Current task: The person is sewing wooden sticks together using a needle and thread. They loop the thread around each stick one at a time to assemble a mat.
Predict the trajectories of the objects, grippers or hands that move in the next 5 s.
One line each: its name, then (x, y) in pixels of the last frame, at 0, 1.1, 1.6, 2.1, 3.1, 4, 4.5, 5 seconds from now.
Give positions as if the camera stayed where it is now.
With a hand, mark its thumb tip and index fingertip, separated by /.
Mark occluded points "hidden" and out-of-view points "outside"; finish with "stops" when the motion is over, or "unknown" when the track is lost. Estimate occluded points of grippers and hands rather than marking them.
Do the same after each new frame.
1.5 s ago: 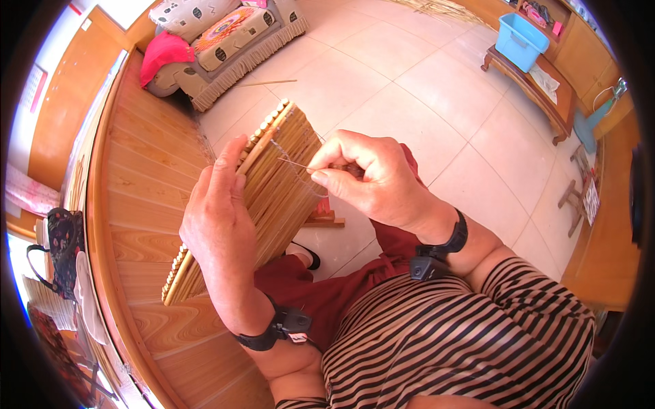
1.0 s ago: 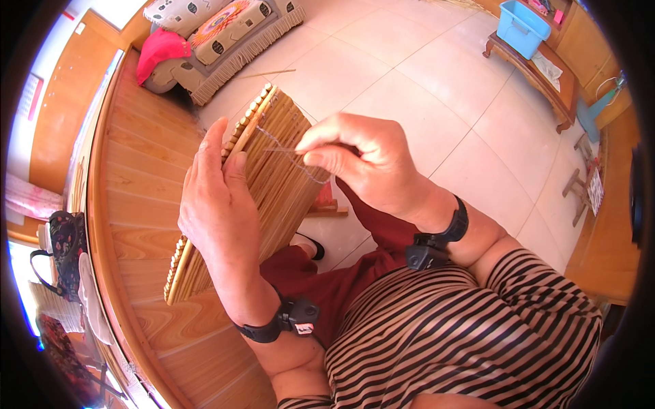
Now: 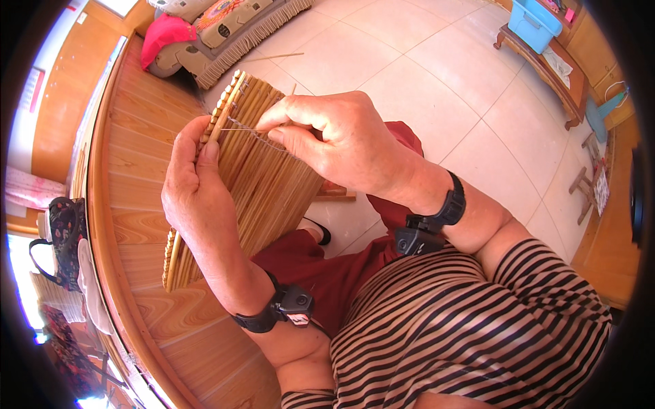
wooden stick mat: (254, 182) (260, 187) (262, 191) (264, 191) (263, 189) (276, 188) (286, 194) (290, 195)
sewing needle with white thread: (244, 130) (261, 146) (268, 146) (271, 149) (268, 147) (282, 138) (298, 145) (291, 144)
left hand: (208, 143)/(204, 121) (218, 146)/(215, 132) (218, 148)/(215, 133) (224, 156)/(220, 126) (219, 154)/(216, 126) (242, 148)/(237, 118) (259, 155)/(254, 125) (261, 156)/(254, 128)
right hand: (278, 133)/(270, 123) (290, 164)/(263, 137) (293, 164)/(270, 139) (296, 167)/(271, 139) (295, 164)/(271, 138) (307, 151)/(288, 135) (321, 151)/(298, 141) (315, 156)/(303, 148)

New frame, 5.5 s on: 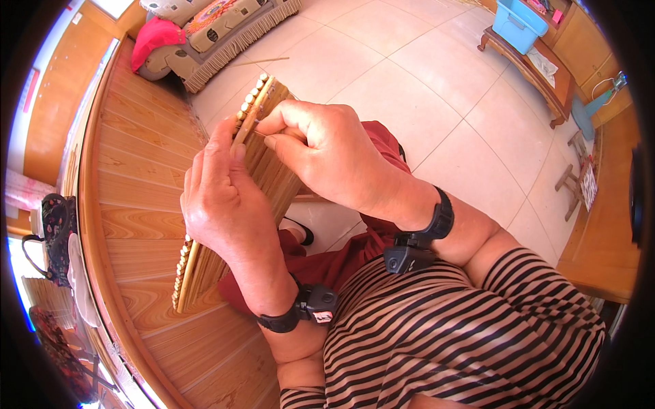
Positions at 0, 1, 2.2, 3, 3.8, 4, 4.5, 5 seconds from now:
wooden stick mat: (264, 184) (266, 163) (293, 212) (324, 208) (325, 181) (327, 182) (335, 186) (333, 189)
sewing needle with white thread: (260, 133) hidden (264, 223) (349, 173) (332, 144) (334, 142) (344, 142) (340, 148)
left hand: (234, 149)/(227, 121) (260, 249)/(251, 239) (283, 240)/(233, 243) (310, 212)/(296, 207) (338, 158)/(327, 152) (335, 153)/(324, 147) (323, 150)/(312, 142) (319, 149)/(312, 142)
right hand: (276, 139)/(266, 128) (304, 158)/(298, 158) (348, 171)/(333, 166) (370, 162)/(361, 144) (346, 149)/(350, 151) (348, 149)/(355, 151) (357, 145)/(358, 148) (349, 157)/(343, 150)

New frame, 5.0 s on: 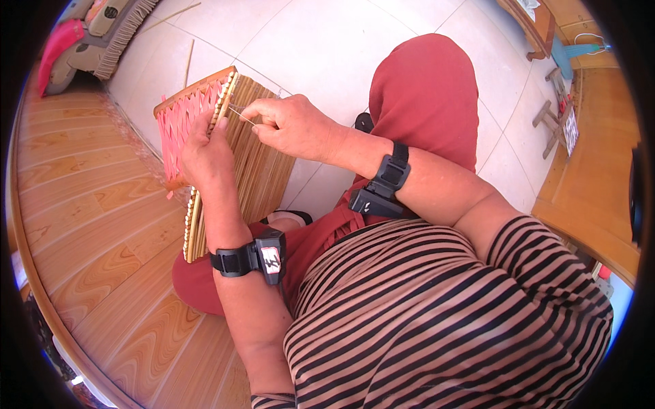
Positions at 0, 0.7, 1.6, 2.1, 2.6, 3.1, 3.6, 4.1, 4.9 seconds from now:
wooden stick mat: (251, 169) (251, 168) (250, 169) (251, 169) (252, 169) (254, 173) (212, 111) (147, 128) (209, 113)
sewing needle with white thread: (243, 117) (244, 120) (244, 118) (245, 114) (245, 114) (244, 116) (201, 96) hidden hidden
left hand: (221, 120)/(212, 111) (219, 119)/(210, 111) (220, 123)/(210, 112) (223, 123)/(211, 109) (227, 128)/(216, 110) (232, 129)/(221, 110) (144, 173)/(118, 135) (176, 213)/(174, 199) (221, 191)/(228, 184)
right hand: (258, 127)/(249, 118) (259, 130)/(244, 118) (259, 126)/(244, 114) (261, 120)/(248, 114) (255, 118)/(244, 114) (248, 111)/(253, 114) (296, 62)/outside (235, 118)/(204, 116) (243, 166)/(227, 168)

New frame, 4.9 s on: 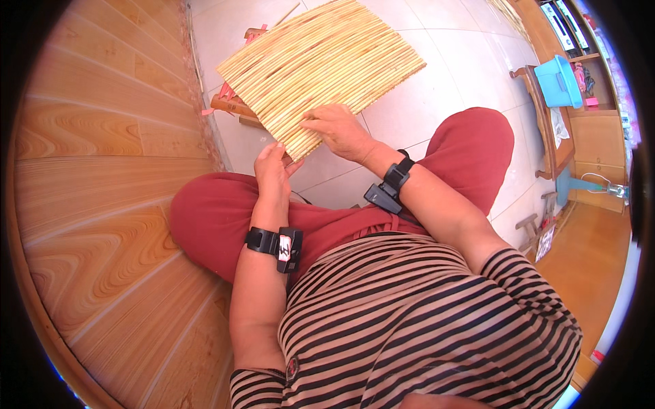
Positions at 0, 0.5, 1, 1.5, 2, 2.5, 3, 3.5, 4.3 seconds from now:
wooden stick mat: (317, 72) (318, 68) (319, 66) (321, 67) (321, 65) (326, 64) (330, 64) (306, 78) (340, 106)
sewing needle with white thread: hidden hidden hidden hidden hidden hidden (275, 49) (364, 2) (431, 141)
left hand: (279, 141)/(285, 139) (281, 142)/(286, 140) (281, 146)/(286, 145) (280, 144)/(286, 143) (283, 143)/(288, 141) (284, 143)/(288, 142) (280, 140)/(284, 138) (281, 137)/(283, 134) (293, 141)/(283, 125)
right hand: (319, 132)/(305, 125) (285, 139)/(287, 137) (277, 137)/(279, 133) (286, 141)/(285, 137) (285, 141)/(287, 138) (277, 139)/(281, 135) outside/(294, 23) outside (458, 88)/(441, 70)

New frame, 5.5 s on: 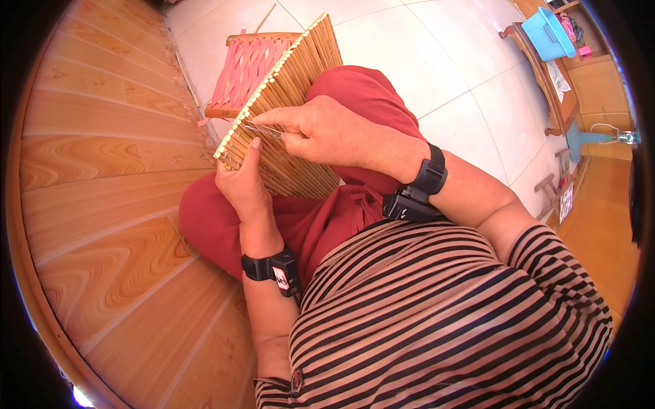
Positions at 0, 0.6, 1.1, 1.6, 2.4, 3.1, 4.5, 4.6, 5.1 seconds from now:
sewing needle with white thread: (264, 129) (279, 129) (279, 129) (280, 131) (281, 135) (294, 142) (298, 145) (298, 145) (265, 150)
left hand: (256, 139)/(244, 129) (268, 138)/(254, 128) (269, 140)/(256, 129) (270, 140)/(259, 129) (276, 147)/(257, 132) (279, 157)/(266, 146) (298, 168)/(287, 162) (297, 167)/(287, 162) (294, 171)/(284, 166)
right hand: (292, 135)/(267, 123) (304, 135)/(279, 122) (305, 134)/(279, 123) (301, 134)/(273, 120) (297, 134)/(275, 124) (309, 142)/(290, 135) (311, 144)/(312, 134) (311, 143)/(313, 131) (300, 143)/(299, 132)

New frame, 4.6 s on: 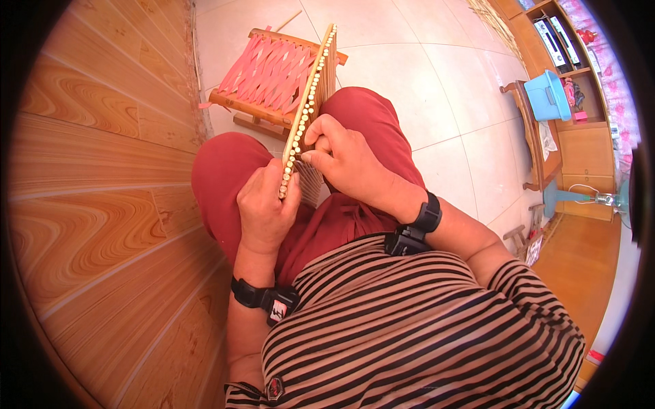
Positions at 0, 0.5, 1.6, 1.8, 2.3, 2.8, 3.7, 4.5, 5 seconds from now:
wooden stick mat: (312, 112) (308, 114) (336, 142) (327, 185) (344, 193) (349, 202) (345, 198) (340, 193) (323, 189)
sewing needle with white thread: (299, 156) (269, 153) (262, 143) (292, 65) (403, 72) (368, 129) (334, 207) (274, 156) hidden
left hand: (294, 175)/(287, 169) (290, 178)/(282, 172) (269, 182)/(272, 162) (295, 205)/(300, 186) (278, 205)/(289, 187) (282, 209)/(286, 192) (278, 200)/(288, 186) (269, 184)/(288, 170) (302, 205)/(301, 198)
right hand: (310, 157)/(315, 147) (300, 155)/(303, 145) (268, 147)/(277, 146) (281, 83)/(290, 87) (406, 77)/(409, 75) (377, 129)/(379, 134) (337, 194)/(366, 196) (276, 152)/(284, 153) (290, 127)/(288, 139)

